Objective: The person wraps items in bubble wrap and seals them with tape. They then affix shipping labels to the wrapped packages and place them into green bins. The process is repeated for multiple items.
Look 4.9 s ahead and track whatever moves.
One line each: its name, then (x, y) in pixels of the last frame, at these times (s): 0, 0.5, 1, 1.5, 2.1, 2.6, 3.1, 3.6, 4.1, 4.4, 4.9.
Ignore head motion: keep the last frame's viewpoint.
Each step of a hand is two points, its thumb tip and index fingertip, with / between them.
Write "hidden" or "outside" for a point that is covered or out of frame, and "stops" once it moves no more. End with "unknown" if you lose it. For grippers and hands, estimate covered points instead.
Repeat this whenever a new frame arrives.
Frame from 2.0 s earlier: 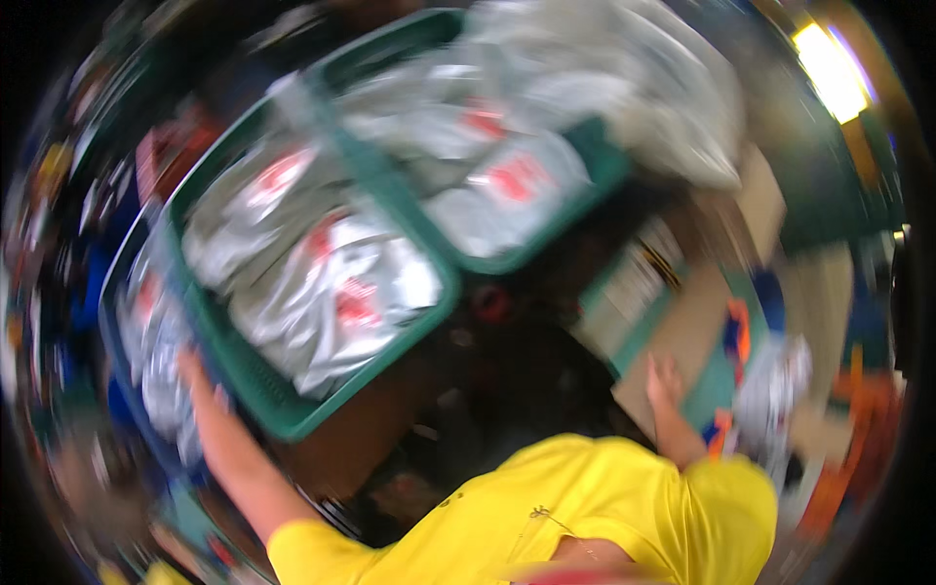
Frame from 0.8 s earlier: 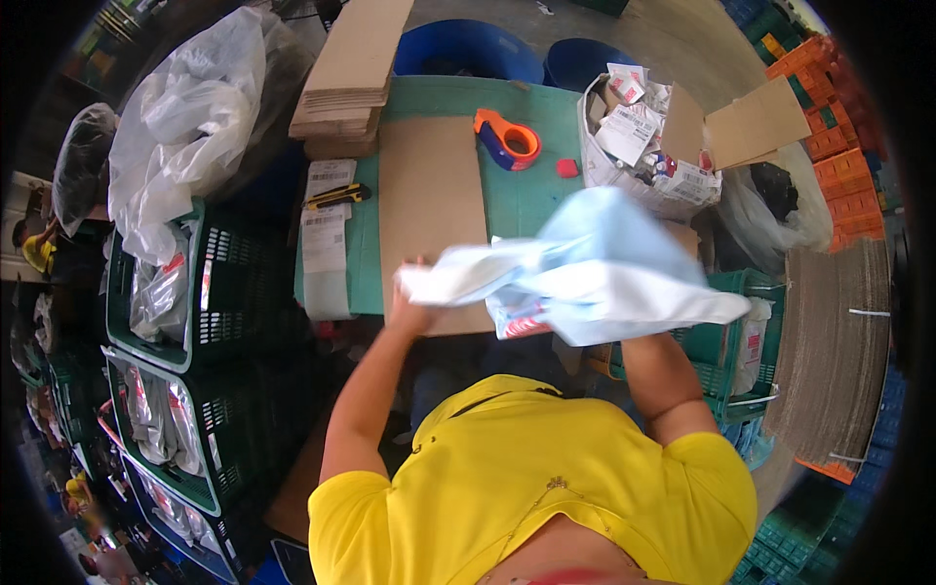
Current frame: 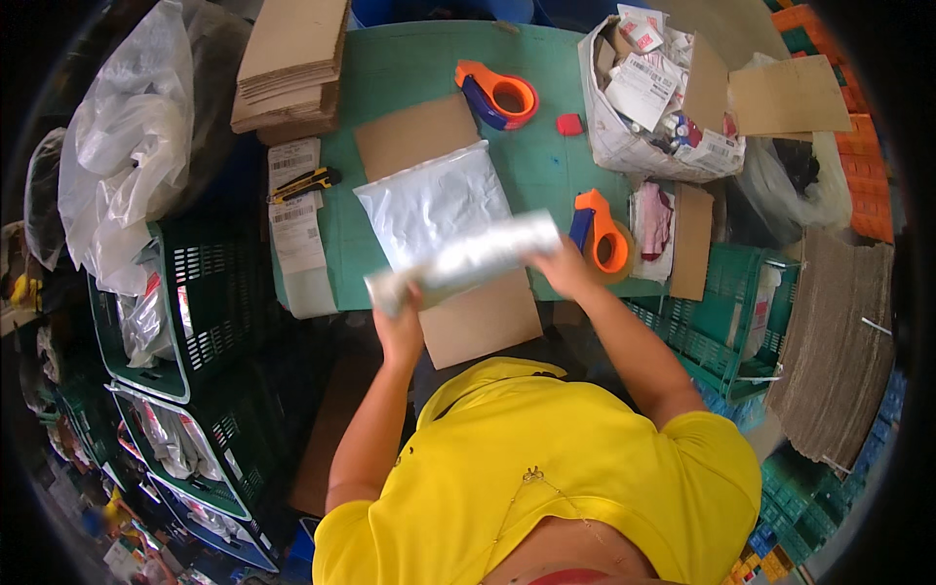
brown cardboard sheet: (446, 234) (446, 234) (456, 233) (462, 244) (473, 227) (459, 255) (449, 192) (467, 254) (455, 193) (459, 201) (486, 210)
orange and blue dispenser with clear tape: (603, 238) (603, 238) (603, 238) (603, 238) (602, 237) (504, 278) (495, 278) (480, 279) (482, 289) (555, 252) (608, 238)
left hand: (415, 276)/(411, 271) (388, 177)/(364, 157) (397, 162)/(373, 122) (416, 163)/(419, 141) (436, 255)/(459, 183) (462, 303)/(465, 289) (418, 182)/(425, 143) (455, 304)/(446, 281) (424, 178)/(416, 158) (429, 195)/(418, 167) (405, 169)/(389, 152)
right hand: (514, 251)/(516, 238) (440, 232)/(437, 193) (542, 328)/(512, 312) (522, 317)/(520, 313) (571, 245)/(599, 242) (486, 225)/(489, 225) (484, 282)/(478, 288) (456, 259)/(465, 240) (472, 285)/(471, 283) (511, 268)/(539, 264) (533, 221)/(544, 214)

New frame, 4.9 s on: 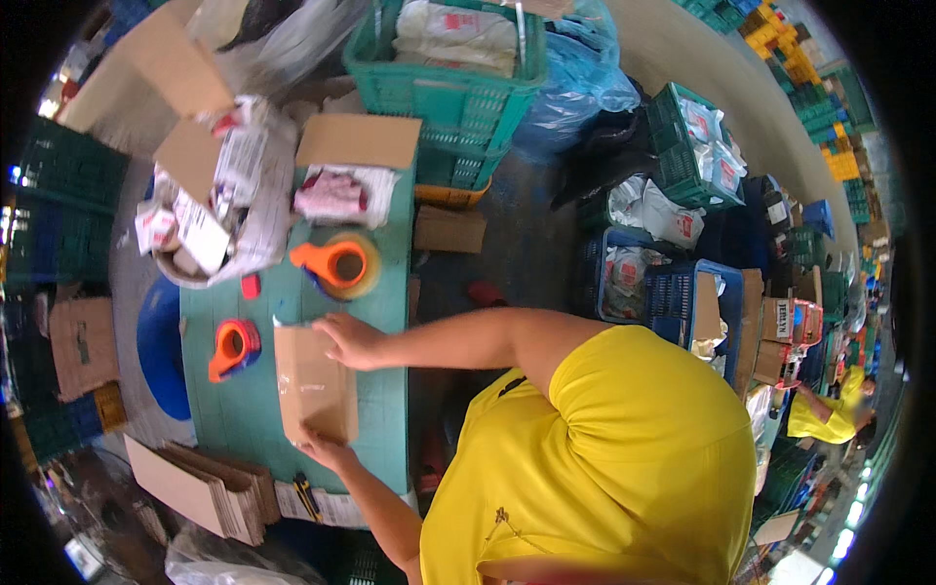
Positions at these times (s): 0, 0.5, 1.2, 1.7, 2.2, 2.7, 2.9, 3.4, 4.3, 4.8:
black bubble wrap sheet: hidden hidden (544, 67) (595, 81) (561, 118) (561, 172) (581, 197) (439, 334) (374, 435) (373, 469)
orange and blue dispenser with red tape: (234, 348) (234, 348) (234, 348) (234, 348) (234, 348) (234, 348) (234, 348) (234, 348) (232, 351) (216, 339)
blue plastic bag: (573, 80) (566, 73) (567, 60) (659, 40) (659, 40) (596, 63) (587, 55) (568, 84) hidden hidden
left hand: (293, 431)/(287, 431) (448, 353)/(427, 351) (496, 330)/(478, 328) (591, 132)/(571, 129) (596, 117)/(530, 106) (491, 230)/(456, 220) (461, 273)/(434, 270) (347, 482)/(327, 477) (397, 495)/(377, 508) (364, 437)/(342, 450)
right hand: (322, 346)/(316, 334) (577, 44)/(587, 36) (535, 92)/(534, 83) (615, 173)/(603, 159) (603, 136)/(587, 112) (575, 109)/(563, 98) (596, 128)/(574, 106) (569, 165)/(570, 157) (254, 341)/(233, 338) (307, 317)/(324, 297)

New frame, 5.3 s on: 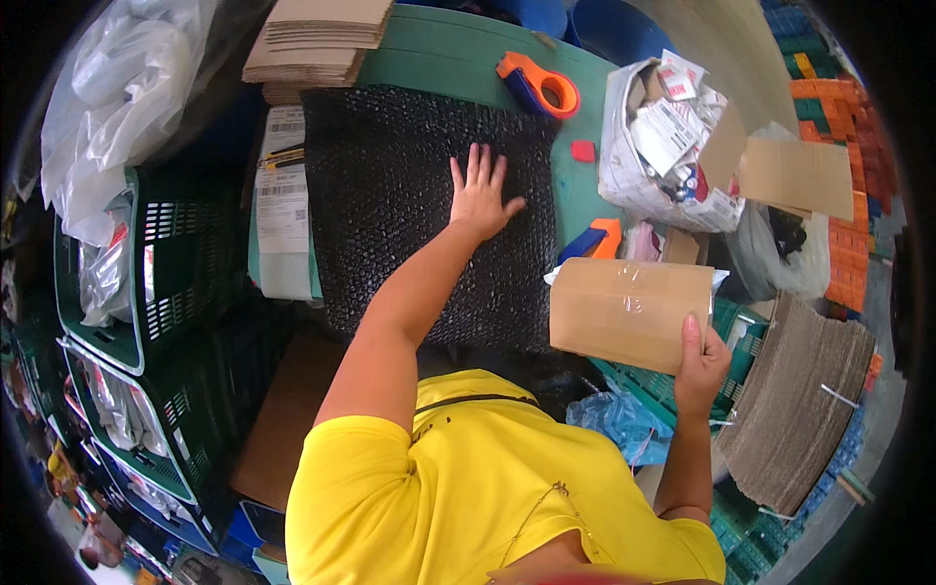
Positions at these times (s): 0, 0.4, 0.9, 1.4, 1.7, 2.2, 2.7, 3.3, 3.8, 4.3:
brown cardboard sheet: (630, 313) (458, 233) (446, 196) hidden hidden hidden hidden hidden hidden hidden
black bubble wrap sheet: (431, 219) (430, 205) (442, 195) (433, 148) (437, 170) (470, 210) (459, 234) (430, 120) (433, 121) (473, 235)
orange and blue dispenser with red tape: (538, 86) (538, 86) (538, 86) (538, 86) (538, 86) (538, 86) (480, 137) (468, 180) (500, 196) (482, 111)
left hand: (524, 205)/(505, 158) (332, 298)/(316, 305) (319, 266)/(361, 235) (429, 111)/(399, 122) (400, 130)/(378, 117) (456, 278)/(433, 220) (470, 286)/(455, 255) (428, 174)/(395, 87) (430, 177)/(395, 93) (468, 268)/(451, 253)
right hand: (688, 321)/(675, 319) (535, 219)/(528, 238) (413, 363)/(426, 358) (430, 111)/(443, 117) (443, 172)/(446, 150) (453, 205)/(440, 184) (501, 146)/(506, 156) (485, 185)/(479, 199) (492, 182)/(511, 184) (407, 201)/(430, 181)

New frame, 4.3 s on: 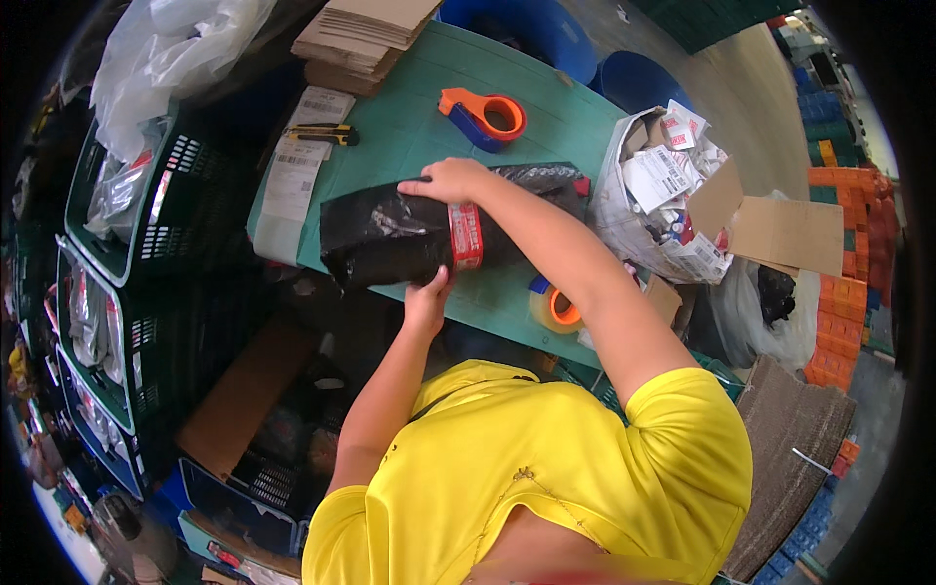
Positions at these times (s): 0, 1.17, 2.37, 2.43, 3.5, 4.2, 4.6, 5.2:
black bubble wrap sheet: (453, 231) (443, 227) (456, 241) (455, 244) (504, 264) (504, 264) (504, 264) (494, 241)
orange and blue dispenser with clear tape: (556, 303) (589, 271) (546, 219) (547, 164) (550, 180) (591, 266) (544, 256) (585, 367)
left hand: (445, 268)/(434, 254) (410, 230)/(422, 183) (455, 267)/(391, 187) (457, 271)/(388, 186) (455, 232)/(407, 164) (450, 211)/(444, 177) (433, 155)/(466, 178) (456, 253)/(459, 196)
right hand: (403, 194)/(430, 184) (599, 261)/(577, 265) (538, 199)/(536, 200) (532, 168)/(530, 168) (557, 194)/(541, 185) (678, 266)/(627, 282) (623, 282)/(571, 254) (584, 372)/(571, 365)

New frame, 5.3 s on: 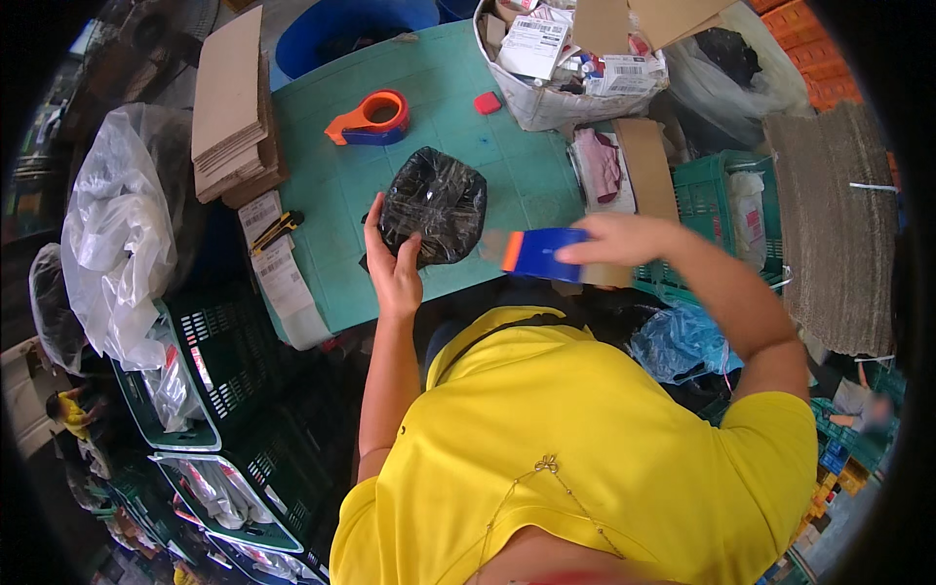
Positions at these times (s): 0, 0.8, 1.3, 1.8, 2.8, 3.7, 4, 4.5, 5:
black bubble wrap sheet: (431, 208) (430, 213) (457, 261) (411, 236) (466, 253) (453, 257) (432, 259) (423, 210) (417, 218)
orange and blue dispenser with clear tape: (563, 256) (540, 222) (518, 164) (518, 164) (473, 117) (398, 143) (442, 207) (517, 276) (501, 177)
left hand: (409, 238)/(381, 196) (393, 225)/(382, 195) (418, 273)/(449, 269) (433, 268)/(385, 233) (508, 296)/(516, 269) (493, 279)/(463, 245) (468, 243)/(361, 216) (391, 222)/(389, 189) (465, 231)/(358, 183)
right hand: (551, 264)/(566, 261) (527, 227)/(546, 229) (456, 218)/(469, 239) (455, 223)/(456, 135) (515, 134)/(511, 130) (443, 78)/(420, 117) (455, 146)/(442, 174) (500, 266)/(521, 271) (501, 150)/(505, 166)

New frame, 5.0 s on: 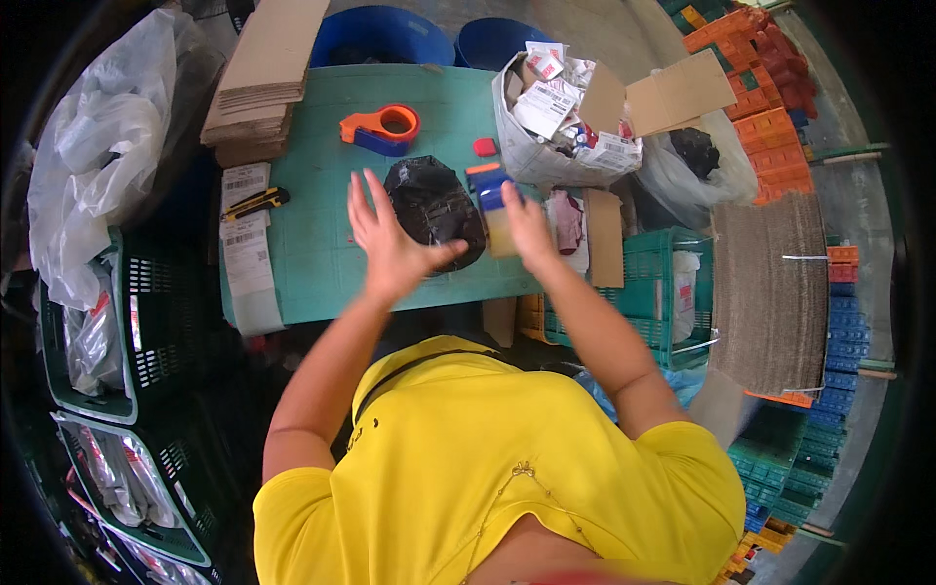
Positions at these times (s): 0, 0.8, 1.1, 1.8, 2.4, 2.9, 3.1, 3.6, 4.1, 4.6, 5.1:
black bubble wrap sheet: (434, 214) (430, 223) (431, 218) (471, 275) (426, 227) (471, 275) (478, 295) (435, 235) (482, 289) (419, 231) (358, 213)
orange and blue dispenser with clear tape: (494, 208) (511, 307) (473, 311) (442, 154) (514, 342) (515, 179) (504, 257) (503, 311) (469, 200) (515, 263) (469, 275)
left hand: (465, 240)/(388, 167) (417, 211)/(410, 175) (414, 200)/(411, 166) (484, 295)/(463, 257) (401, 223)/(389, 205) (465, 287)/(448, 285) (498, 318)/(488, 330) (388, 219)/(376, 220) (495, 323)/(486, 328) (375, 212)/(363, 222) (320, 162)/(312, 157)
right hand: (506, 183)/(498, 200) (540, 308)/(522, 310) (476, 317)/(484, 309) (438, 134)/(424, 149) (524, 348)/(520, 345) (530, 169)/(510, 186) (465, 222)/(474, 245) (515, 307)/(502, 311) (479, 156)/(460, 191) (548, 262)/(524, 266) (486, 271)/(478, 276)

